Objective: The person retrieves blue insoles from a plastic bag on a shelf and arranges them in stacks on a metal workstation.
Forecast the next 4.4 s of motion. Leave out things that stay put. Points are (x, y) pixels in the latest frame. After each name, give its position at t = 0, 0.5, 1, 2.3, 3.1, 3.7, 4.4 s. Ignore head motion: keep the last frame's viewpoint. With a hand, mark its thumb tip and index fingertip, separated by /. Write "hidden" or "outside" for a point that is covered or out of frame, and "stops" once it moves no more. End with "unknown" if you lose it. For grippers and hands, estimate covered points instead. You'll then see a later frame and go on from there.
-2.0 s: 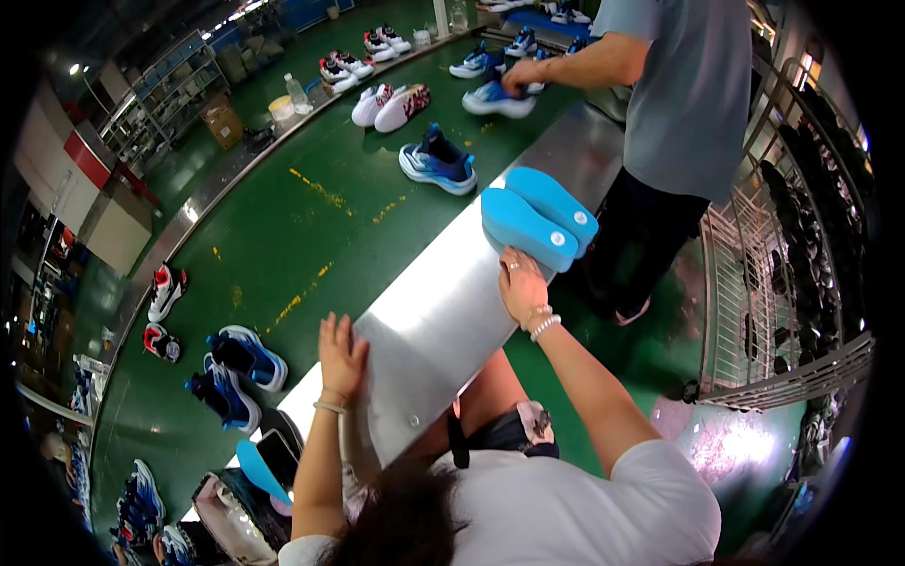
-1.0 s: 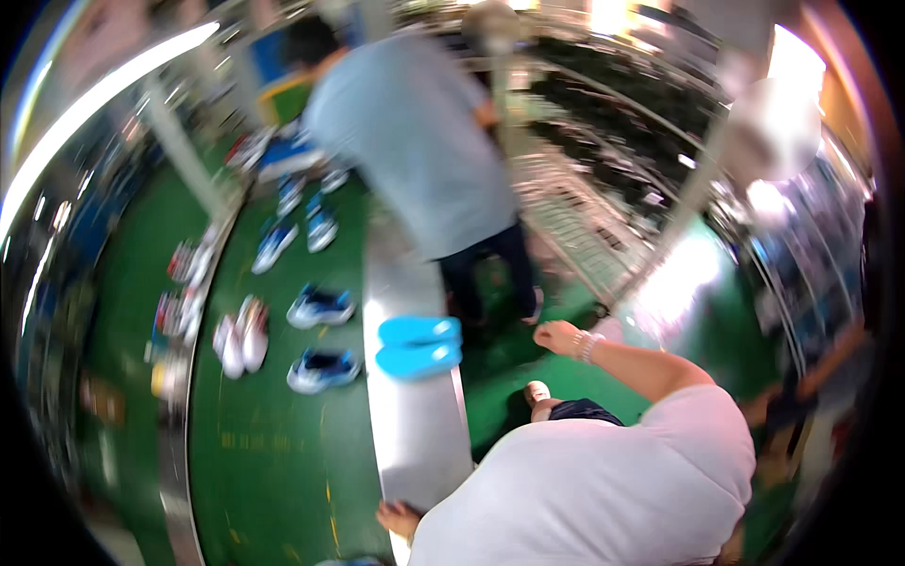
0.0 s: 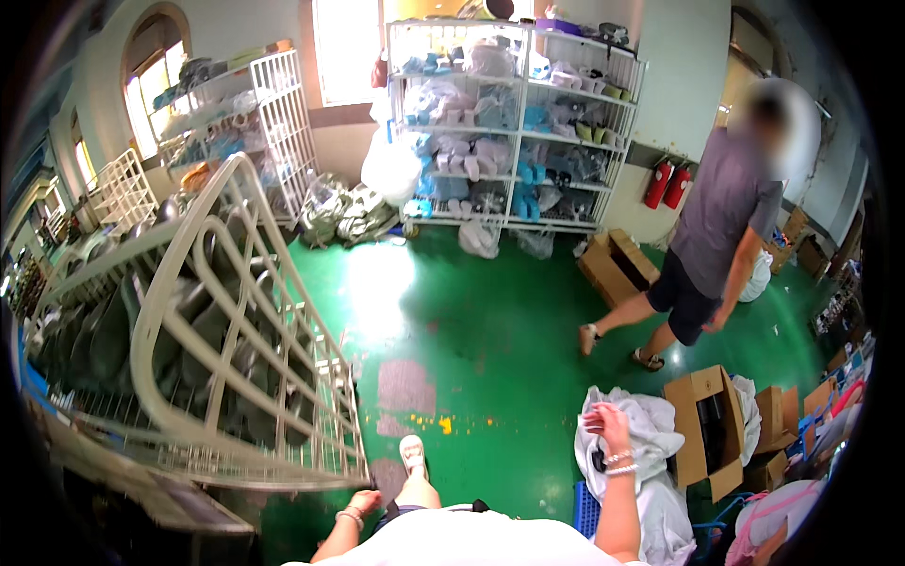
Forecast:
thin stack of blue insoles: hidden hidden hidden hidden (420, 61) (412, 64) (469, 53)
left hand: (378, 491)/(382, 496) (422, 321)/(424, 325) (378, 216)/(379, 218) (422, 70)/(419, 71) (395, 69)/(393, 71) (409, 69)/(409, 64) (408, 68)/(406, 62)
right hand: (602, 406)/(594, 407) (670, 395)/(665, 398) (474, 127)/(472, 131) (428, 62)/(429, 59) (428, 65)/(428, 64) (405, 60)/(409, 61) (471, 51)/(474, 48)

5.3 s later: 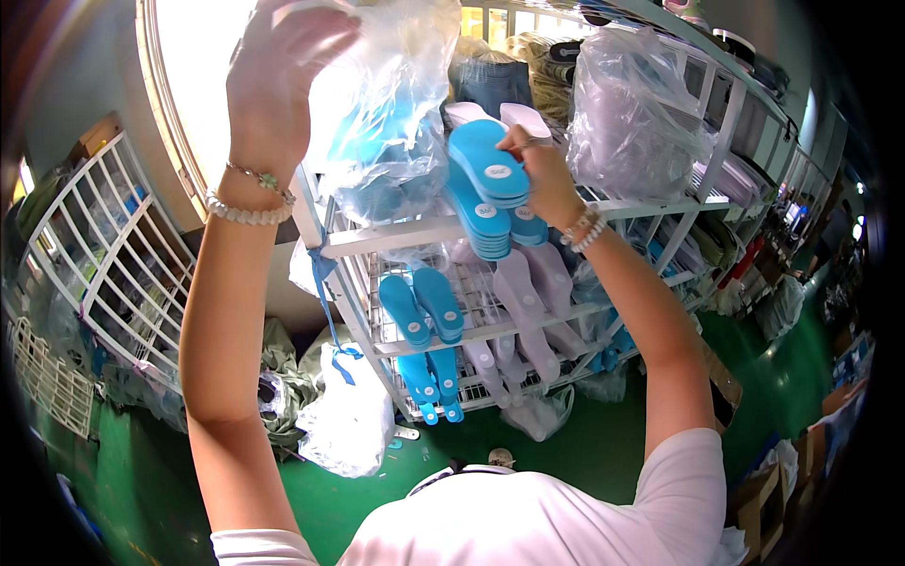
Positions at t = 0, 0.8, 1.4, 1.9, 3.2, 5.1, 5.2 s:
clear plastic bag: (385, 120) (409, 147) (415, 158) (404, 157) (418, 162) (430, 210) (430, 210)
thick stack of blue insoles: hidden hidden hidden hidden (360, 142) (349, 110) (346, 102)
thick stack of blue insoles: hidden hidden hidden hidden (393, 121) (420, 86) (423, 79)
left hand: (294, 19)/outside (441, 194)/(436, 191) (407, 175)/(421, 173) (332, 144)/(324, 142) (318, 174)/(316, 175) (320, 61)/(329, 67) (316, 56)/(326, 62)
right hand: (508, 161)/(504, 148) (380, 120)/(374, 131) (405, 96)/(369, 52) (386, 122)/(389, 117) (381, 102)/(387, 106) (432, 94)/(410, 49) (439, 87)/(418, 46)

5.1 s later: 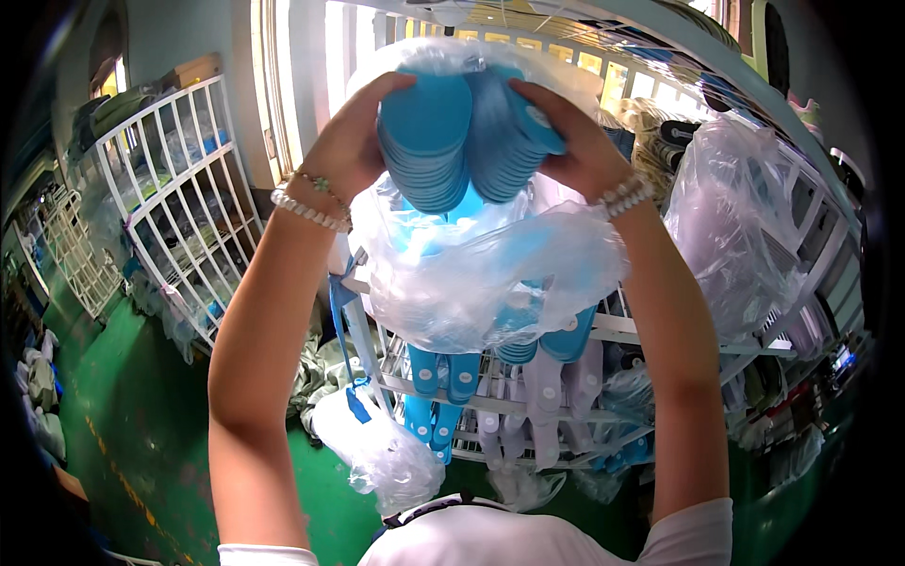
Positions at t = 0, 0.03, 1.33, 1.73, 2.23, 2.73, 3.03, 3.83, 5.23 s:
clear plastic bag: (481, 262) (481, 262) (481, 262) (481, 262) (481, 262) (493, 357) (477, 338) (519, 322) (433, 316)
thick stack of blue insoles: (424, 139) (422, 130) (309, 219) (316, 226) (521, 223) (476, 239) (413, 133) (366, 120) (408, 493)
thick stack of blue insoles: (509, 134) (514, 127) (613, 253) (579, 249) (601, 293) stops
left hand: (403, 76)/(415, 85) (398, 69)/(411, 78) (232, 253)/(192, 157) (218, 261)/(215, 158) (454, 180)/(497, 131) (414, 224)/(511, 162) (387, 107)/(408, 79) (367, 158)/(334, 59) (342, 499)/(425, 421)
right hand: (521, 147)/(510, 88) (530, 141)/(519, 87) (618, 216)/(597, 223) (597, 229)/(608, 228) (667, 155)/(627, 110) (658, 97)/(650, 140) (488, 160)/(497, 160) (459, 212)/(462, 190) (628, 340)/(604, 245)

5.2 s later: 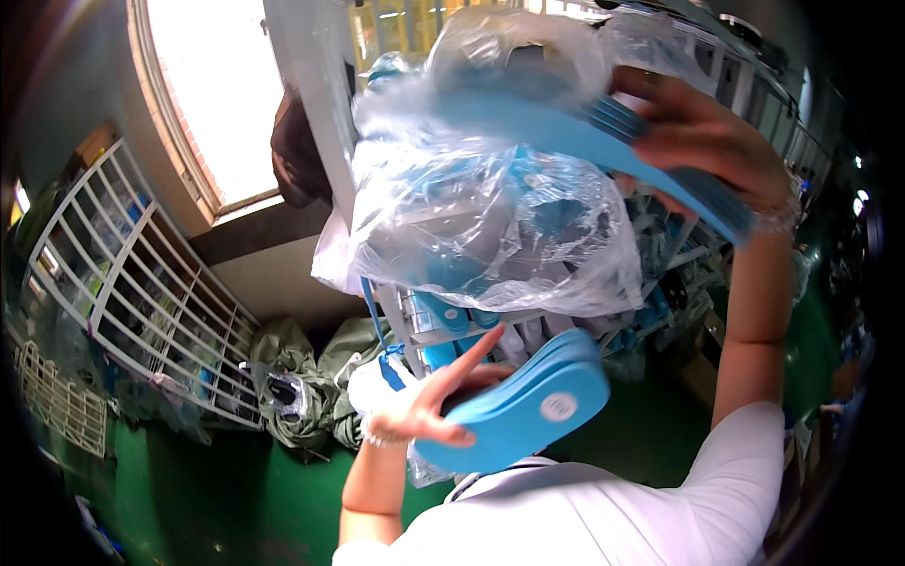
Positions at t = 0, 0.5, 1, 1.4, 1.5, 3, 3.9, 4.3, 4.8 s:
clear plastic bag: (488, 212) (416, 117) (439, 174) (439, 174) (439, 174) (439, 174) (439, 174) hidden hidden
thick stack of blue insoles: (520, 403) (380, 77) (504, 140) (597, 173) (653, 138) (506, 160) (528, 143) (757, 375) hidden
thick stack of blue insoles: (597, 152) (597, 152) (597, 152) (597, 152) (597, 152) (527, 151) (584, 127) (795, 393) hidden
thin stack of blue insoles: (622, 149) (661, 136) hidden hidden hidden hidden hidden hidden hidden
left hand: (471, 446)/(493, 336) (400, 92)/(330, 66) (453, 138)/(478, 116) (573, 73)/(556, 72) (459, 20)/(509, 44) (476, 127)/(493, 128) (501, 154)/(508, 133) (713, 374)/(717, 354) unknown
right hand: (655, 143)/(601, 105) (659, 128)/(665, 121) (557, 54)/(567, 31) (631, 146)/(560, 140) (683, 141)/(627, 112) (573, 109)/(537, 117) (621, 145)/(623, 101) (796, 436)/(814, 408) unknown

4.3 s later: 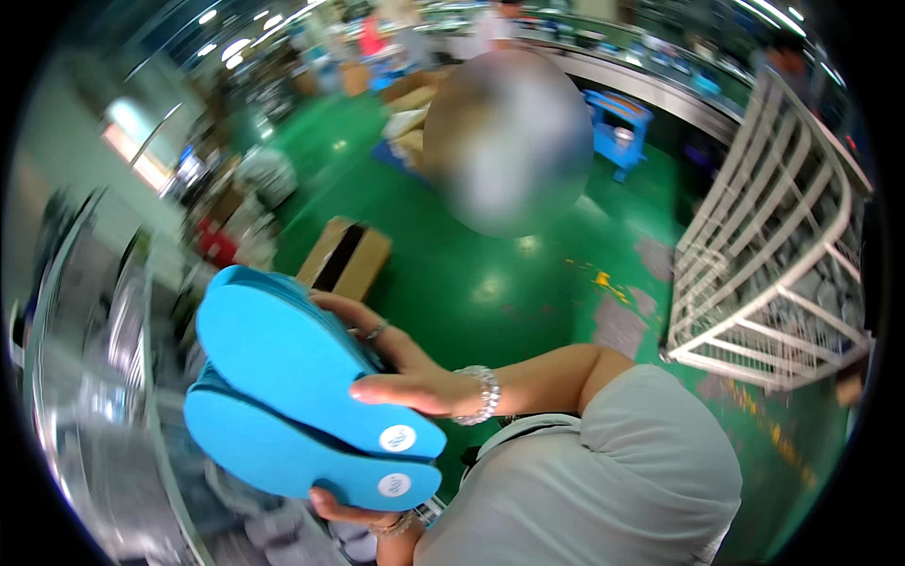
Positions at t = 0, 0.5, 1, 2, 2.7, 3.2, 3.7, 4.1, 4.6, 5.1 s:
thick stack of blue insoles: (304, 453) (643, 140) (653, 74) (676, 63) (691, 69) (703, 74) (700, 82) (709, 83) stops
thick stack of blue insoles: (311, 361) (645, 192) (678, 127) (695, 93) (696, 101) (702, 109) (708, 103) (720, 93) stops
navy and blue sneaker: hidden (648, 51) (648, 51) (648, 51) (648, 51) (648, 51) (648, 51) (648, 51) (639, 60) (671, 70)
single blue insole: hidden hidden hidden hidden hidden hidden hidden (706, 91) (705, 91) (700, 68)
left hand: (323, 492)/(305, 448) (595, 199)/(590, 190) (643, 107)/(642, 110) (676, 73)/(669, 82) (681, 84)/(680, 92) (688, 87)/(695, 102) (689, 96)/(688, 105) (660, 56)/(659, 51) (640, 63)/(642, 57) (677, 74)/(680, 68)
right hand: (359, 392)/(326, 296) (665, 186)/(670, 177) (686, 115)/(693, 120) (698, 83)/(698, 90) (700, 96)/(703, 103) (703, 106)/(708, 116) (709, 101)/(713, 109) (712, 93)/(720, 94) (701, 94)/(712, 92) (698, 73)/(702, 73)

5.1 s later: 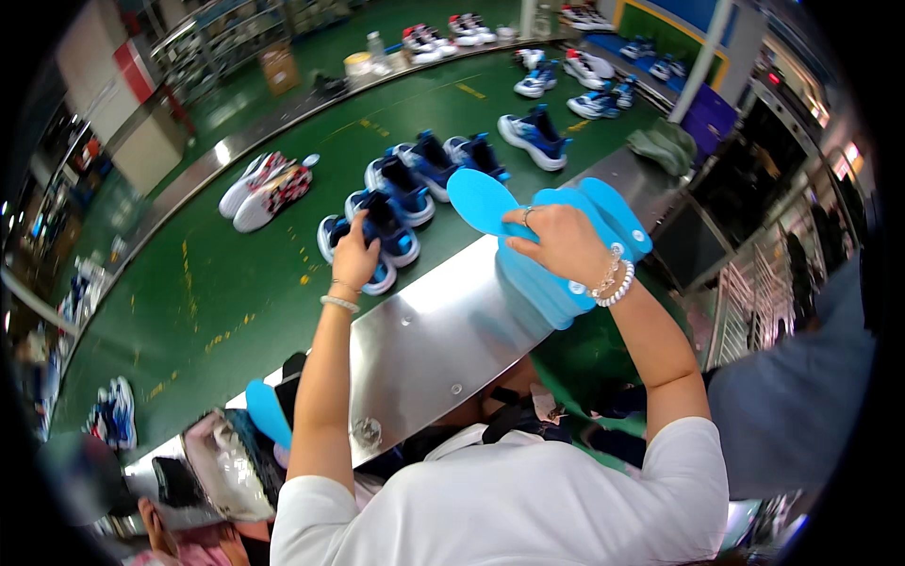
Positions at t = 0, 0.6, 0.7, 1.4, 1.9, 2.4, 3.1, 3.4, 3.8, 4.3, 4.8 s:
navy and blue sneaker: (353, 256) (371, 260) (366, 262) (346, 252) (363, 264) (346, 261) (337, 254) (324, 258) stops
navy and blue sneaker: (385, 228) (385, 228) (385, 228) (385, 228) (385, 228) (385, 228) (385, 228) (386, 232) (389, 240) (379, 246) (374, 237)
single blue insole: hidden hidden hidden hidden hidden (590, 218) (592, 177) (615, 182) (529, 170) hidden hidden
left hand: (372, 244)/(358, 214) (349, 224)/(343, 237) (345, 227)/(340, 240) (341, 236)/(346, 235) (348, 257)/(348, 253) (348, 271)/(346, 269) (340, 263)/(337, 261) (366, 218)/(348, 189) (366, 220)/(359, 222) (358, 230)/(354, 228) (350, 239)/(350, 234)
right hand: (515, 245)/(515, 223) (379, 252)/(379, 245) (363, 255)/(361, 248) (335, 256)/(338, 253) (460, 245)/(455, 236) (591, 225)/(603, 196) (604, 191)/(611, 173) (614, 188)/(623, 179) (539, 195)/(544, 190) (380, 242)/(388, 238) (350, 240)/(355, 240)

